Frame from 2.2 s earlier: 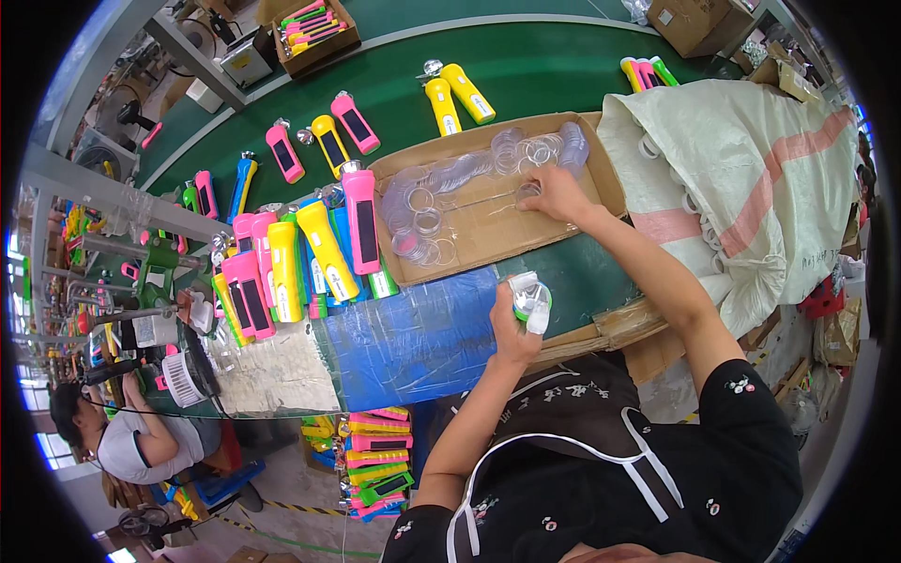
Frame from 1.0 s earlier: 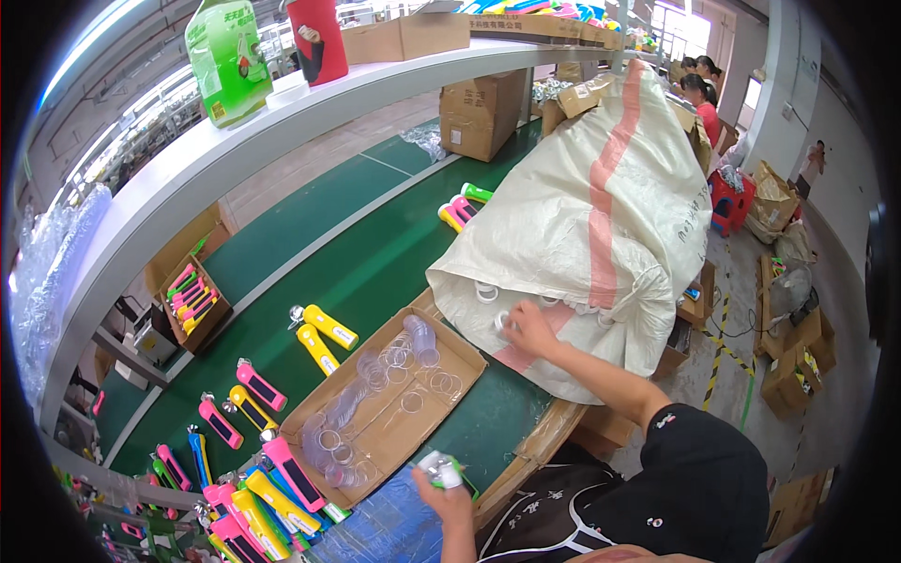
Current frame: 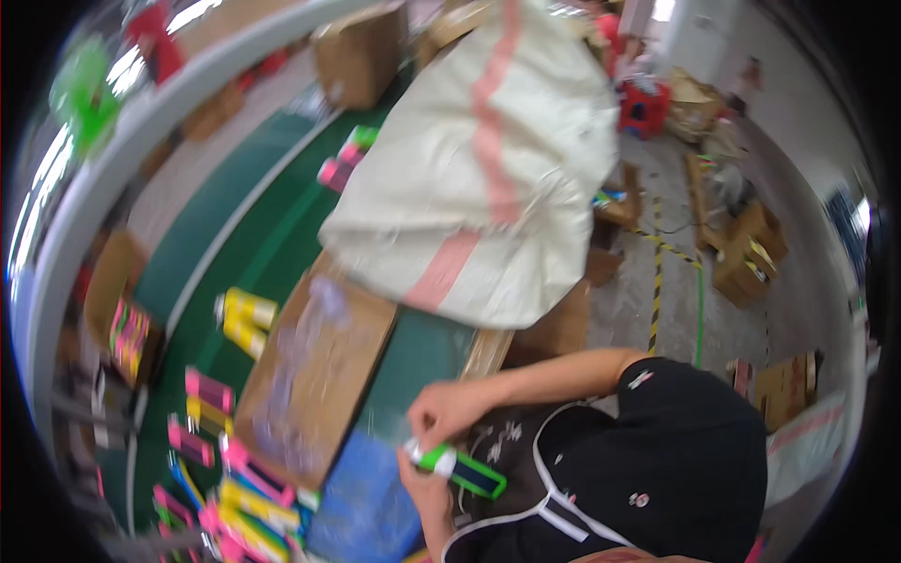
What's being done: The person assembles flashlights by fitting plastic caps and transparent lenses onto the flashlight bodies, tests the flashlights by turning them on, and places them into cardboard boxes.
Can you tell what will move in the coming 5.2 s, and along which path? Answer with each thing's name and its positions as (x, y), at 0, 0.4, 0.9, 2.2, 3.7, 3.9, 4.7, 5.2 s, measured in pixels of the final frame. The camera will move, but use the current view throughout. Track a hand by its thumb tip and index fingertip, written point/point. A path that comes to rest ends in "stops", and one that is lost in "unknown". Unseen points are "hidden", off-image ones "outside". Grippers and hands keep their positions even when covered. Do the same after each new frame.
green flashlight: (462, 470) (462, 467) (464, 470) (466, 468) (465, 469) (462, 471) (412, 455) (402, 453)
white plastic ring cap: (415, 449) (450, 419) (458, 413) (459, 401) (456, 398) (450, 405) (442, 423) (433, 420)
left hand: (451, 452)/(425, 437) (470, 436)/(444, 429) (468, 442)/(444, 433) (466, 440)/(439, 431) (465, 441)/(440, 432) (459, 445)/(433, 432) (451, 428)/(419, 417) (418, 412)/(398, 417)
right hand: (425, 450)/(427, 436) (444, 433)/(450, 426) (445, 431)/(452, 425) (434, 431)/(431, 417) (438, 435)/(424, 421) (431, 442)/(411, 431) (432, 475)/(385, 447) (405, 464)/(379, 439)

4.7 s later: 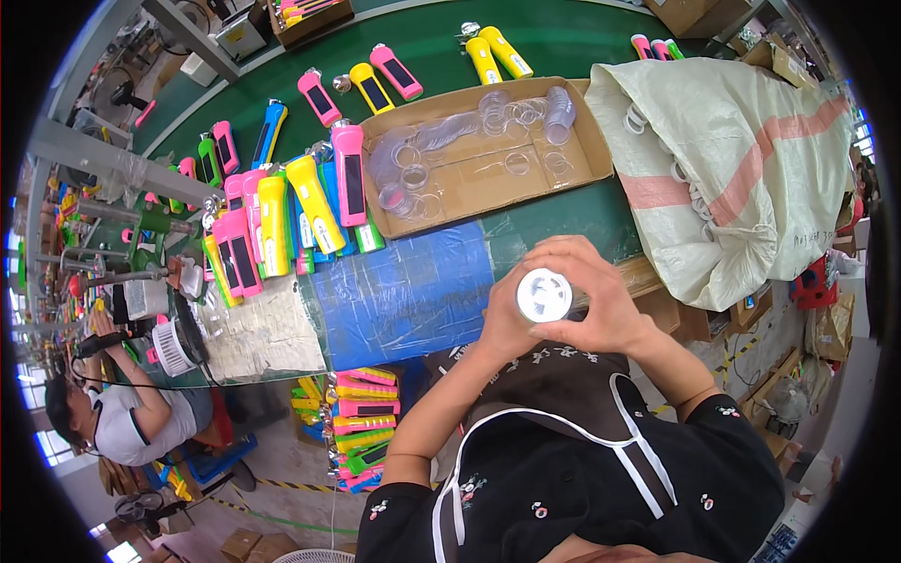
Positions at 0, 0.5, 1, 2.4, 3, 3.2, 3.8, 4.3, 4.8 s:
green flashlight: (543, 297) (539, 287) (536, 281) (625, 51) stops
clear round lens: (543, 296) (539, 283) (533, 280) hidden hidden hidden hidden hidden hidden
white plastic ring cap: (543, 296) (539, 285) (535, 280) (659, 39) stops
cardboard tray full of colorful flashlights: (363, 426) (363, 426) (363, 426) (363, 426) (363, 426) (363, 426) (379, 425) (380, 461) (346, 413)
left hand: (567, 307)/(554, 272) (558, 267)/(542, 254) (558, 269)/(538, 248) (499, 236)/(487, 214) (366, 428)/(348, 435) (394, 509)/(396, 515) (382, 484)/(385, 472) (355, 455)/(355, 440) (208, 410)/(211, 383)
right hand: (536, 330)/(535, 266) (539, 298)/(530, 254) (537, 300)/(524, 255) (505, 65)/(527, 41) (419, 75)/(411, 47) (417, 324)/(399, 325) (376, 352)/(383, 356) (362, 401)/(370, 405) (386, 380)/(367, 376)

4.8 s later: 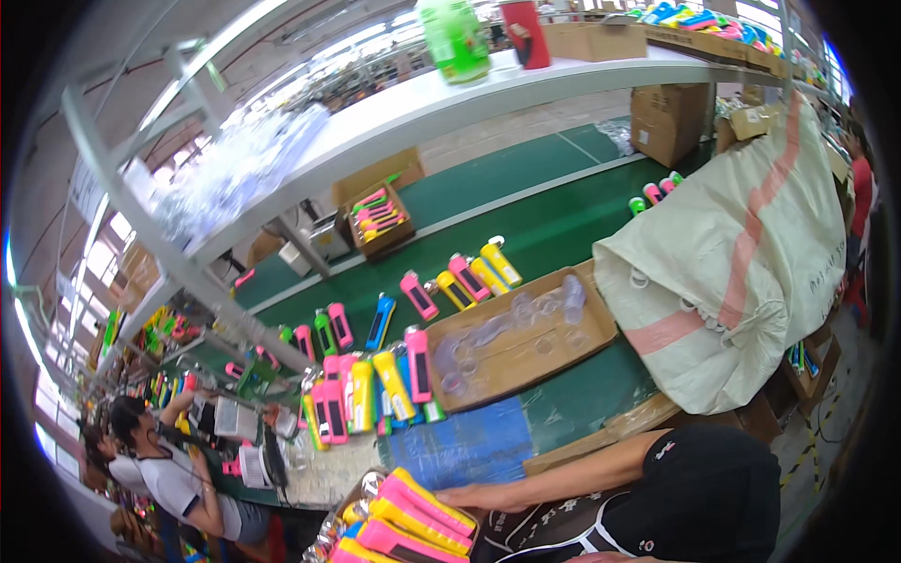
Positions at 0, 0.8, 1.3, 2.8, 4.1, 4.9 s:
cardboard tray full of colorful flashlights: (401, 524) (530, 216) (580, 206) (592, 147) stops
white plastic bag with red print: hidden hidden hidden hidden (717, 324) (704, 339)
left hand: (281, 500)/(289, 485) (440, 208)/(456, 209) (481, 186)/(491, 191) (512, 239)/(509, 221) (657, 424)/(661, 411) (652, 430)/(656, 417)
right hand: (437, 498)/(424, 503) (606, 233)/(595, 217) (615, 229)/(610, 228) (554, 177)/(559, 172) (725, 325)/(732, 324) (724, 340)/(719, 338)

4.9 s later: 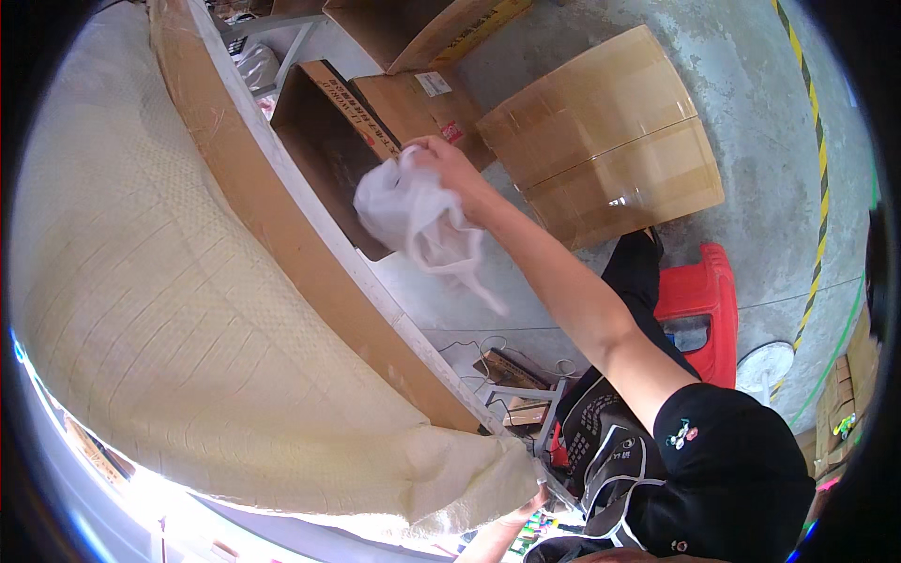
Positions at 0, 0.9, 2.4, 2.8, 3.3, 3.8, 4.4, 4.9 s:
white plastic bag with red print: (415, 211) (533, 276) (382, 165) hidden hidden hidden hidden hidden
translucent plastic bag: hidden (406, 207) (465, 274) (570, 241) hidden outside (565, 469) (562, 481)
shallow brown cardboard tray: hidden (395, 213) (533, 292) (601, 292) (635, 517) (507, 522) (666, 484) (652, 482)
left hand: (543, 474)/(531, 459) (476, 312)/(483, 296) (551, 391)/(551, 378) (575, 381)/(587, 367) (628, 458)/(633, 425) (592, 523)/(584, 515) (716, 444)/(718, 437) (710, 431)/(708, 417)
right hand: (407, 182)/(406, 161) (507, 248)/(500, 217) (446, 263)/(437, 270) (545, 247)/(524, 231) unknown

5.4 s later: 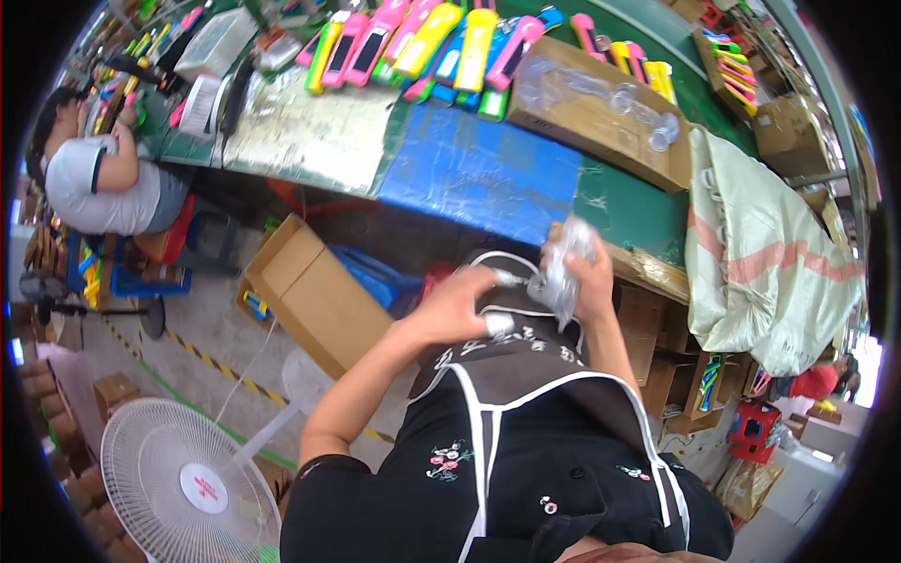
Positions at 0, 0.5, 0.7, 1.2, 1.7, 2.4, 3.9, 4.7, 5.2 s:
bunch of yellow, blue, pink and green flashlights: (631, 63) (631, 63) (631, 63) (631, 63) (631, 63) (624, 79) (346, 104) (356, 323) (364, 330)
left hand: (490, 313)/(493, 285) (534, 293)/(543, 289) (524, 280)/(531, 277) (477, 254)/(505, 219) (384, 78)/(368, 51) (547, 35)/(524, 17) (327, 88)/(320, 71) (353, 330)/(336, 328) (357, 377)/(343, 379)
right hand: (566, 259)/(563, 229) (504, 306)/(499, 296) (507, 280)/(501, 270) (589, 316)/(583, 289) (507, 55)/(532, 24) (630, 96)/(666, 93) (385, 50)/(362, 69) (360, 322)/(362, 308) (374, 323)/(385, 304)

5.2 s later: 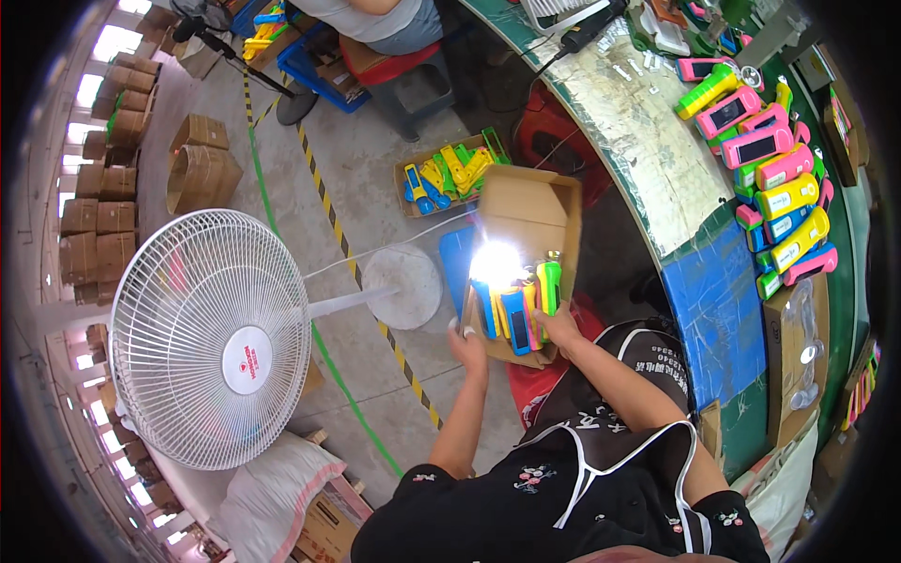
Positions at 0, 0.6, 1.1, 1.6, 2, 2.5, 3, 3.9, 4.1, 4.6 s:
shallow brown cardboard tray: (521, 260) (561, 272) (561, 272) (557, 266) (560, 266) (570, 275) stops
bunch of yellow, blue, pink and green flashlights: (515, 305) (547, 290) (541, 299) (535, 295) (543, 287) (548, 287) (553, 280) (543, 284) (544, 284) (553, 286)
left hand: (468, 330)/(453, 318) (545, 278)/(522, 244) (524, 284)/(514, 269) (511, 317)/(501, 312) (497, 330)/(483, 321) (523, 307)/(499, 288) (530, 302)/(511, 278) (552, 286)/(551, 266) (528, 283)/(519, 255) (523, 282)/(517, 264)
right hand: (531, 311)/(548, 301) (561, 287)/(553, 288) (553, 294)/(544, 282) (557, 283)/(564, 253) (552, 325)/(548, 298) (555, 305)/(562, 275) (581, 329)/(591, 316) (589, 318)/(600, 292) (569, 307)/(581, 281) (559, 309)/(569, 278)

